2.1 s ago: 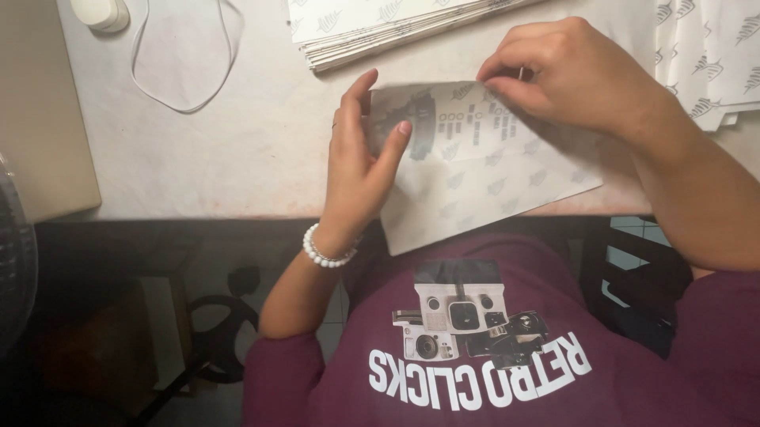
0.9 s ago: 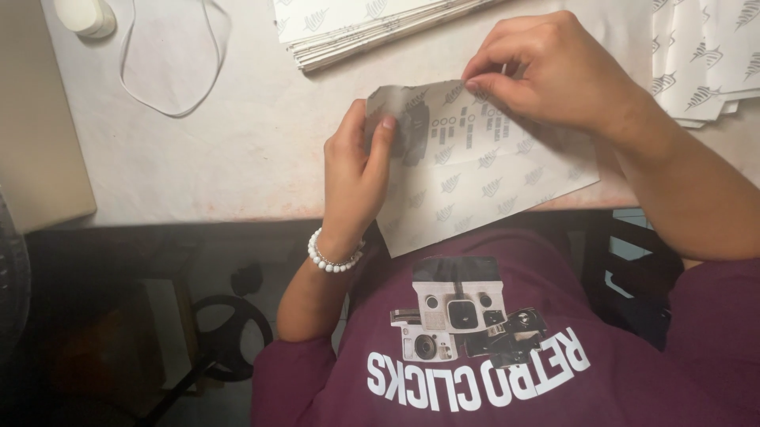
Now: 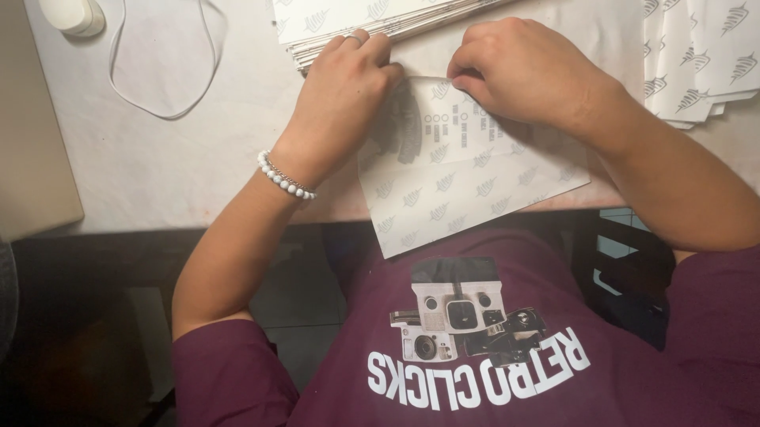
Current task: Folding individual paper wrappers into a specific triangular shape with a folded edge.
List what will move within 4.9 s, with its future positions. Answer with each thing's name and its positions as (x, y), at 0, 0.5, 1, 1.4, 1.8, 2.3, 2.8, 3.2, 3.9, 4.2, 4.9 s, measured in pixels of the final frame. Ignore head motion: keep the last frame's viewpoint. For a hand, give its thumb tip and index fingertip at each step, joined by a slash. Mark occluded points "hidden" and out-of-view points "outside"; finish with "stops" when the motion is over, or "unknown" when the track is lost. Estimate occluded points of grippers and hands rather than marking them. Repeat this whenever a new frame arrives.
left hand: (370, 80)/(376, 96) (377, 81)/(392, 82) (359, 81)/(360, 114) (374, 71)/(369, 97) (361, 72)/(370, 90) (358, 72)/(372, 87) (360, 74)/(361, 102) (353, 82)/(354, 117) (387, 120)/(408, 76) (385, 123)/(406, 79) (395, 122)/(428, 79)
right hand: (460, 78)/(459, 84) (474, 97)/(445, 86) (471, 103)/(481, 130) (450, 94)/(434, 78) (452, 86)/(449, 89) (458, 85)/(447, 84) (449, 92)/(435, 92) (446, 99)/(413, 86) (453, 96)/(437, 96) (540, 92)/(524, 87) (572, 111)/(504, 87)

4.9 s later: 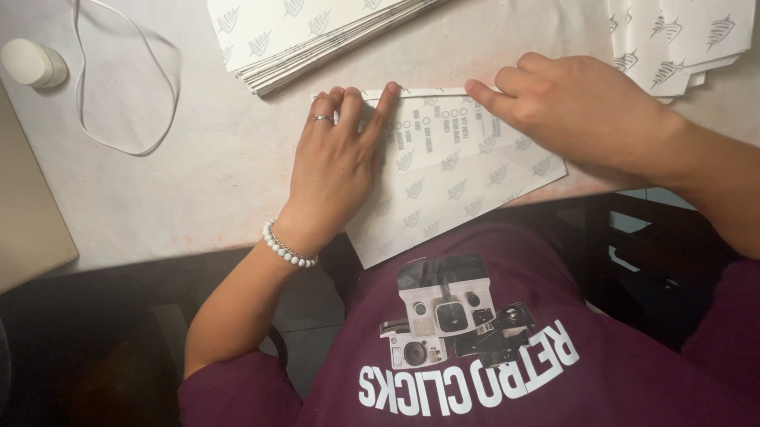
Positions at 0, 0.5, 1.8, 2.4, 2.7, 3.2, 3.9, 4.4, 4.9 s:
white leaf-printed paper wrapper: (437, 164) (437, 163) (438, 160) (441, 161) (442, 160) (443, 151) (484, 51) (526, 139) (495, 131)
left hand: (363, 132)/(390, 85) (369, 133)/(393, 88) (407, 125)/(456, 81) (409, 121)/(459, 83) (421, 98)/(443, 103) (427, 97)/(433, 95) (375, 116)/(378, 99) (356, 148)/(291, 71) (365, 128)/(368, 123)
right hand: (547, 97)/(473, 81) (522, 95)/(432, 83) (557, 94)/(501, 83) (604, 95)/(553, 85) (640, 68)/(588, 59) (627, 68)/outside (498, 85)/(530, 36) (498, 109)/(414, 87) (460, 80)/(400, 97)

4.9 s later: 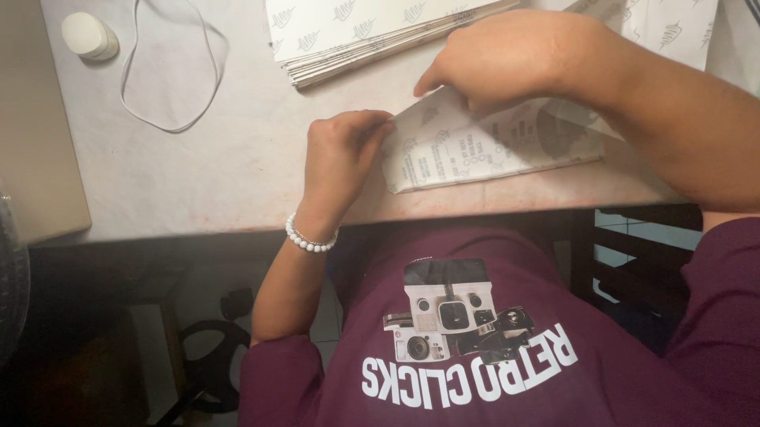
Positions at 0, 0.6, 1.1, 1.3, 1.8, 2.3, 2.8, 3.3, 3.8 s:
white leaf-printed paper wrapper: (505, 136) (501, 111) (501, 117) stops
left hand: (388, 125)/(391, 121) (375, 133)/(384, 126) (394, 176)/(400, 170) (392, 177)/(397, 172) (387, 181)/(393, 180) (388, 179)/(391, 173) (389, 183)/(390, 181) (385, 182)/(387, 184) (378, 184)/(383, 188)
right hand: (479, 89)/(420, 101) (427, 209)/(424, 176) (430, 209)/(425, 187) (436, 189)/(429, 170) (437, 169)/(440, 167) (473, 163)/(467, 163) (487, 159)/(482, 163) (505, 160)/(504, 159) (427, 180)/(410, 127)

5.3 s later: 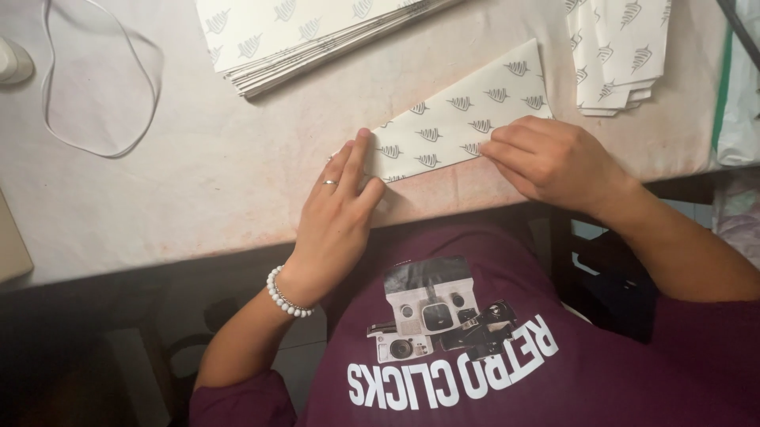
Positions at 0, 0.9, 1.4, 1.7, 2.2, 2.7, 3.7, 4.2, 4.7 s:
white leaf-printed paper wrapper: (457, 122) (467, 122) (529, 55) (654, 8) outside stops
white leaf-printed paper wrapper: (303, 21) (303, 21) (303, 21) (303, 21) outside outside outside outside outside
left hand: (369, 189)/(368, 190) (378, 168)/(374, 151) (476, 111)/(464, 113) (430, 89)/(396, 30) (215, 10)/outside (352, 70)/(311, 27) (274, 6)/(309, 17) (294, 7)/(304, 50) outside/(292, 4)
right hand: (492, 156)/(480, 146) (536, 80)/(539, 48) (515, 82)/outside outside (380, 17)/(369, 20) outside unknown

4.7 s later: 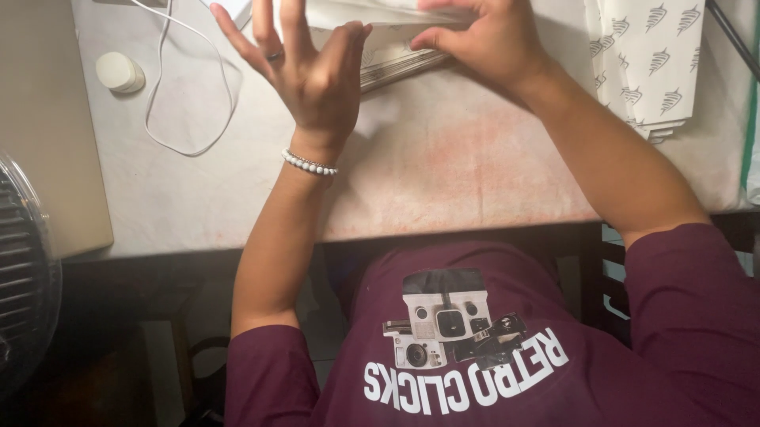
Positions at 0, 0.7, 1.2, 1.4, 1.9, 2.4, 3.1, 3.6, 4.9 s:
white leaf-printed paper wrapper: (386, 12) (412, 146) (447, 135) (448, 132) (441, 128) (437, 127) (430, 105) (435, 114) (429, 108)
left hand: (365, 11)/(351, 37) (319, 134)/(340, 122) (343, 148)/(349, 142) (335, 140)/(341, 121) (340, 139)/(347, 119) (343, 132)/(352, 121) (337, 119)/(342, 108) (332, 136)/(348, 109) (343, 114)/(348, 94)

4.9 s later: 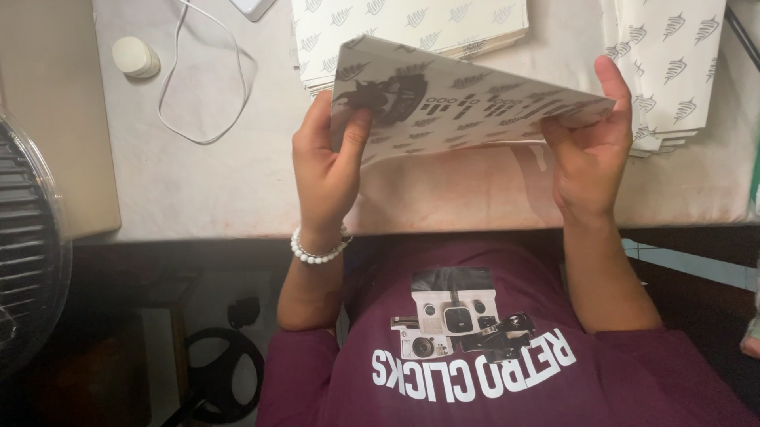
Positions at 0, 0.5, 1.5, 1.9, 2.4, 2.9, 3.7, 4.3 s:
white leaf-printed paper wrapper: (457, 107) (461, 115) (453, 133) (465, 195) (465, 180) stops
left hand: (362, 110)/(367, 91) (364, 116)/(370, 105) (371, 143)/(376, 134) (382, 179)/(362, 145) (371, 111)/(380, 115) (366, 114)/(371, 128) (373, 117)/(367, 134) (363, 114)/(366, 134)
right hand: (541, 117)/(603, 64) (550, 120)/(612, 64) (494, 81)/(499, 88) (456, 120)/(457, 121) (442, 110)/(444, 112) (472, 119)/(462, 127) (449, 128)/(414, 122) (451, 128)/(410, 120)

